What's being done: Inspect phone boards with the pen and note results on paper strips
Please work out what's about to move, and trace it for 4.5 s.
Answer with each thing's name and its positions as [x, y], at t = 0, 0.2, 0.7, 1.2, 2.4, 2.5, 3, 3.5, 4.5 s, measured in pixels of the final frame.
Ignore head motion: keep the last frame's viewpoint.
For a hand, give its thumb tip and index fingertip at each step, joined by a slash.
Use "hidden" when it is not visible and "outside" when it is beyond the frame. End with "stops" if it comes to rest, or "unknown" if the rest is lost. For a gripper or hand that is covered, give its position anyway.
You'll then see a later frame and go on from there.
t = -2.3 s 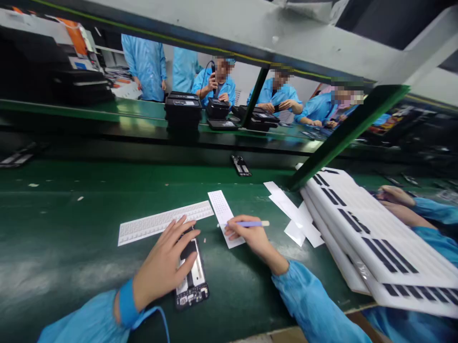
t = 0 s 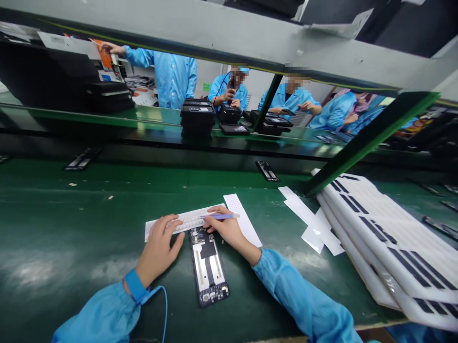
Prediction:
purple pen-like tweezers: [220, 217] [213, 210] [214, 209] [212, 210] [212, 209] [212, 209] [213, 210] [226, 218] [247, 287]
left hand: [181, 234]/[182, 225] [173, 229]/[178, 221] [177, 231]/[184, 222] [178, 231]/[185, 222] [177, 231]/[185, 222] [177, 231]/[185, 223] [177, 231]/[185, 223] [179, 235]/[187, 225] [201, 317]/[209, 304]
right hand: [205, 217]/[207, 214] [196, 213]/[198, 215] [199, 213]/[201, 214] [198, 214]/[198, 215] [198, 214]/[198, 215] [198, 215]/[198, 215] [198, 214]/[198, 214] [208, 221]/[209, 221] [226, 291]/[224, 289]

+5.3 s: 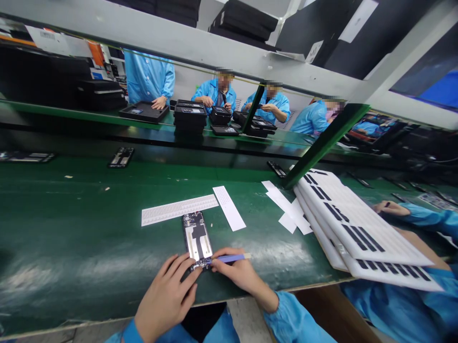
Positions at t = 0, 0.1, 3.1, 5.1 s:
purple pen-like tweezers: [230, 258] [231, 259] [222, 216] [242, 200]
open black phone chassis: [198, 240] [198, 241] [207, 204] [231, 158]
open black phone chassis: [122, 157] [122, 157] [122, 157] [193, 224]
left hand: [192, 284]/[203, 269] [191, 283]/[203, 268] [149, 259]/[152, 240] [208, 249]/[214, 232]
right hand: [213, 261]/[211, 259] [214, 261]/[213, 257] [214, 223]/[216, 209] [233, 202]/[232, 201]

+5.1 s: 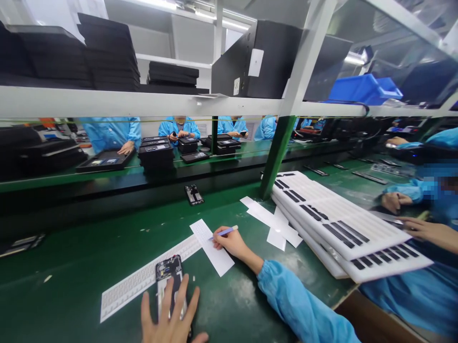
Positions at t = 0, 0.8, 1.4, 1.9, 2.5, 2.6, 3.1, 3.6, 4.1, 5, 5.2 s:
purple pen-like tweezers: [224, 232] [226, 231] [227, 231] [202, 251] [187, 260] [187, 260] [193, 253] [185, 260] [181, 253] [175, 250] [175, 250]
open black phone chassis: [171, 291] [173, 299] [173, 299] [172, 304] [164, 307] [162, 308] [151, 313] [120, 342] stops
left hand: [197, 319]/[199, 291] [214, 271]/[211, 248] [215, 271]/[211, 248] [158, 292]/[155, 266] [164, 298]/[161, 271] [164, 298]/[161, 271] [164, 297]/[166, 277] [155, 289]/[155, 261] [139, 280]/[148, 261] [144, 280]/[151, 269] [144, 279]/[150, 269]
right hand: [215, 238]/[215, 238] [213, 235]/[215, 238] [214, 235]/[215, 236] [185, 258]/[188, 257] [172, 271]/[173, 269] [172, 272]/[173, 270] [177, 256]/[180, 257] [175, 260]/[171, 253] [173, 246]/[167, 252] [160, 262]/[161, 264] [159, 261]/[160, 263]

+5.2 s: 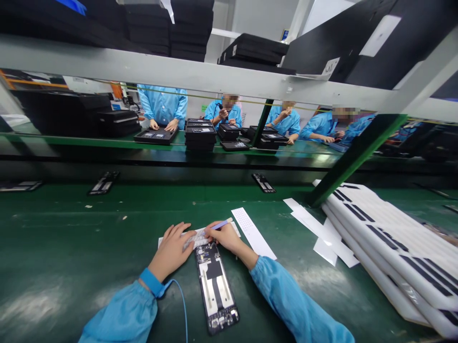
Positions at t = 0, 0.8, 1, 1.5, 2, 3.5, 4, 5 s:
purple pen-like tweezers: [219, 225] [256, 298] [256, 299] [254, 300] [254, 299] [252, 302] [253, 302] [264, 264]
open black phone chassis: [215, 286] [221, 292] [223, 298] [227, 302] [228, 301] [237, 309] [239, 311] [254, 324]
left hand: [192, 240]/[196, 234] outside/[220, 326] outside/[219, 320] outside/[221, 322] outside/[224, 320] outside/[218, 326] outside/[217, 327] [207, 338]/[209, 306]
right hand: [205, 230]/[205, 232] [237, 308]/[234, 309] [236, 308]/[233, 309] [235, 310]/[232, 310] [234, 310]/[231, 311] [234, 313]/[232, 314] [234, 313]/[232, 316] [246, 266]/[243, 268]

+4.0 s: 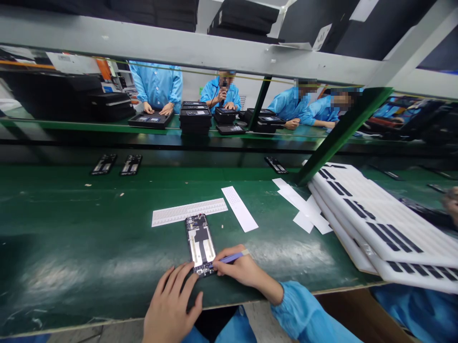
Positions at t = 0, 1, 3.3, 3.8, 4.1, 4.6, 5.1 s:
purple pen-like tweezers: [230, 257] [242, 228] [251, 199] [250, 200] [250, 200] [251, 200] [257, 198]
open black phone chassis: [201, 245] [205, 247] [233, 162] stops
open black phone chassis: [131, 165] [131, 165] hidden [209, 220] [210, 228] [210, 228] [212, 232]
left hand: [196, 289]/[199, 275] [191, 282]/[194, 260] unknown
right hand: [214, 265]/[213, 267] [226, 230]/[225, 233] [242, 199]/[241, 203] [243, 205]/[240, 204] [242, 206]/[240, 205] [241, 204]/[240, 205] [247, 194]/[245, 198]

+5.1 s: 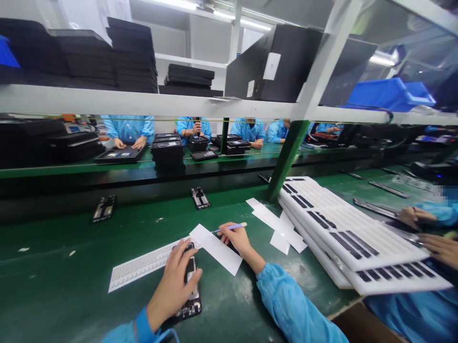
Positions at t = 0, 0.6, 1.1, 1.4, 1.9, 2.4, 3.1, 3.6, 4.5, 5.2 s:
purple pen-like tweezers: [231, 228] [199, 251] [199, 251] [206, 248] [189, 265] [180, 258] [175, 244] [182, 241] [221, 308] [221, 307]
open black phone chassis: [187, 281] [188, 281] [188, 281] [188, 281] [187, 276] [182, 304] [182, 304] [182, 304] [184, 298] [184, 298]
left hand: [194, 268]/[194, 250] [178, 278]/[174, 251] [179, 278]/[176, 254] [178, 275]/[179, 255] [161, 263]/[167, 248] [146, 271]/[151, 254] [149, 271]/[153, 259] [145, 270]/[150, 257] outside/[188, 342] outside/[187, 341]
right hand: [220, 226]/[220, 230] [183, 250]/[185, 254] [183, 251]/[185, 255] [191, 244]/[191, 247] [184, 261]/[177, 248] [172, 258]/[168, 254] [164, 253]/[164, 252] [167, 248]/[168, 247] [205, 321]/[199, 323] [204, 324]/[199, 321]

